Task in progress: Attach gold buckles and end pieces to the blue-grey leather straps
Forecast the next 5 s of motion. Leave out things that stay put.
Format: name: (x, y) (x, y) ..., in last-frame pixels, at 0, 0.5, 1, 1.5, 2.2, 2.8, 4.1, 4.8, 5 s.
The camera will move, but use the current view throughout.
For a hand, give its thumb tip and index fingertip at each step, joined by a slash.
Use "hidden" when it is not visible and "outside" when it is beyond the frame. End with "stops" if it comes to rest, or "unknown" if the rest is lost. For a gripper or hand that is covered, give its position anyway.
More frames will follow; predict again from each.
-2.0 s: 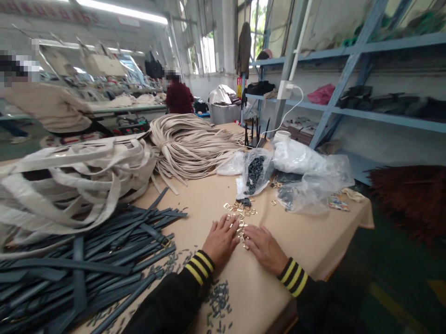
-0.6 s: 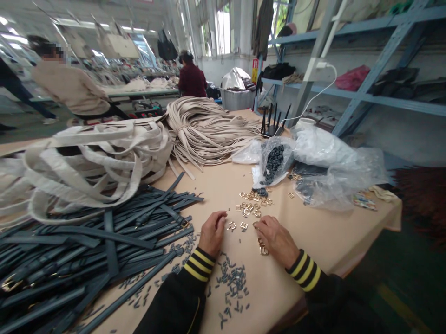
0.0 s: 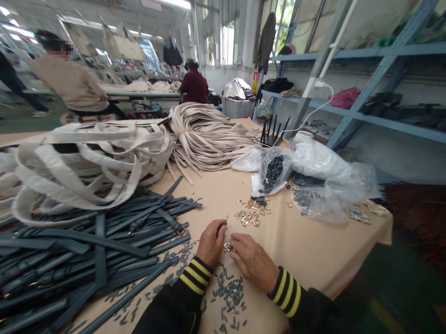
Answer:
bunch of gold buckles: (248, 221) (244, 229) (244, 232) (246, 238) (239, 233) (245, 238) (245, 239) (244, 239) (245, 234)
right hand: (236, 252)/(230, 242) (246, 236)/(243, 229) (246, 233)/(244, 231) (248, 223)/(247, 223) (240, 234)/(236, 224) (257, 220)/(255, 218) (249, 208)/(250, 205) (240, 211)/(236, 209) (254, 199)/(250, 197)

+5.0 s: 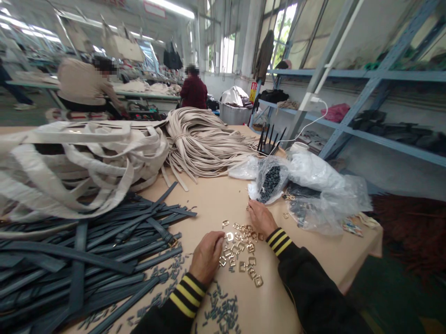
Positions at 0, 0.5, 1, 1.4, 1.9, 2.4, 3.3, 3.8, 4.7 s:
right hand: (251, 209)/(247, 206) (249, 208)/(247, 207) (254, 204)/(251, 200) (262, 192)/(260, 193) (262, 191)/(260, 189) (265, 196)/(260, 198) (258, 203)/(255, 197) (254, 196)/(255, 199) (257, 202)/(253, 200)

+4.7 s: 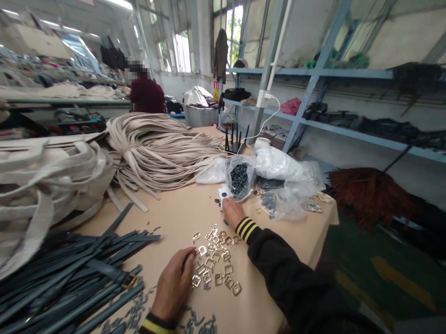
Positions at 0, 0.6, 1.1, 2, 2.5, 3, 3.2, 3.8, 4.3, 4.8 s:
left hand: (194, 257)/(196, 252) (193, 257)/(196, 253) (192, 259)/(196, 254) (195, 265)/(202, 255) (191, 261)/(194, 272) (192, 261)/(194, 275) (193, 263)/(193, 277) (194, 259)/(196, 275) (196, 261)/(196, 276) (199, 260)/(201, 271)
right hand: (228, 206)/(225, 205) (219, 217)/(215, 217) (232, 209)/(236, 208) (196, 254)/(199, 258) (195, 263)/(199, 271) (194, 266)/(202, 279) (195, 268)/(206, 279) (196, 270)/(206, 282) (199, 270)/(207, 282) (208, 271)/(213, 282)

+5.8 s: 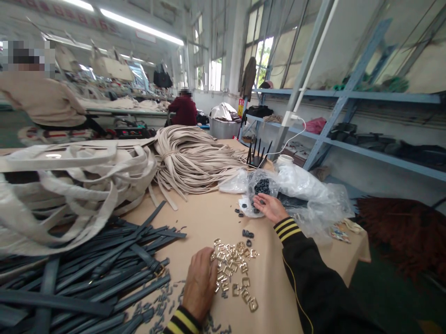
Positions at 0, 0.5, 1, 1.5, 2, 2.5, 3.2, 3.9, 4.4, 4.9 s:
white wrapping sheet: (246, 207) (246, 207) (246, 207) (246, 207) (247, 204) (245, 211) (236, 223) (238, 227) (234, 228) (241, 238)
left hand: (215, 264)/(216, 254) (216, 264)/(217, 255) (215, 264)/(218, 257) (217, 264)/(219, 258) (217, 264)/(220, 256) (218, 263)/(220, 258) (217, 257)/(218, 248) (223, 214)/(224, 218) (211, 220)/(211, 226) (230, 222)/(228, 223)
right hand: (262, 195)/(260, 195) (259, 211)/(259, 204) (272, 175)/(270, 180) (261, 204)/(259, 202) (254, 205)/(253, 203) (250, 200)/(251, 201) (244, 221)/(245, 212) (249, 219)/(244, 217) (254, 213)/(254, 215) unknown

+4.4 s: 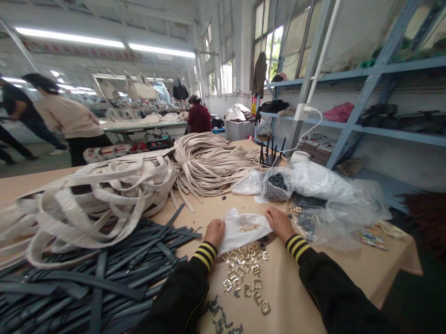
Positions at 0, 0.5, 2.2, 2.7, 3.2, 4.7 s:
white wrapping sheet: (244, 229) (249, 241) (238, 233) (241, 236) stops
left hand: (224, 221)/(224, 227) (242, 224)/(240, 224) (219, 216)/(218, 211) (219, 218)/(218, 213) (227, 226)/(228, 227) (239, 241)/(238, 239)

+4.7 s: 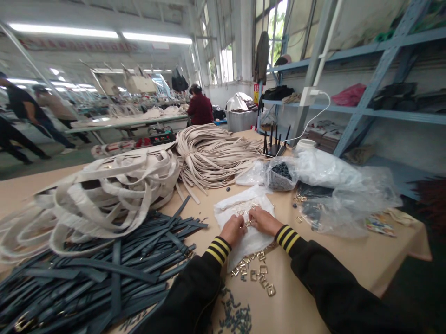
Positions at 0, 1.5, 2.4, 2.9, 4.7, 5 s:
white wrapping sheet: (245, 221) (245, 221) (245, 221) (245, 221) (245, 221) (254, 230)
left hand: (243, 229)/(243, 228) (240, 220)/(239, 222) (239, 237)/(243, 241) (239, 238)/(241, 237) unknown
right hand: (255, 223)/(250, 221) (260, 219)/(261, 221) (259, 230)/(255, 227) (255, 252)/(253, 249) unknown

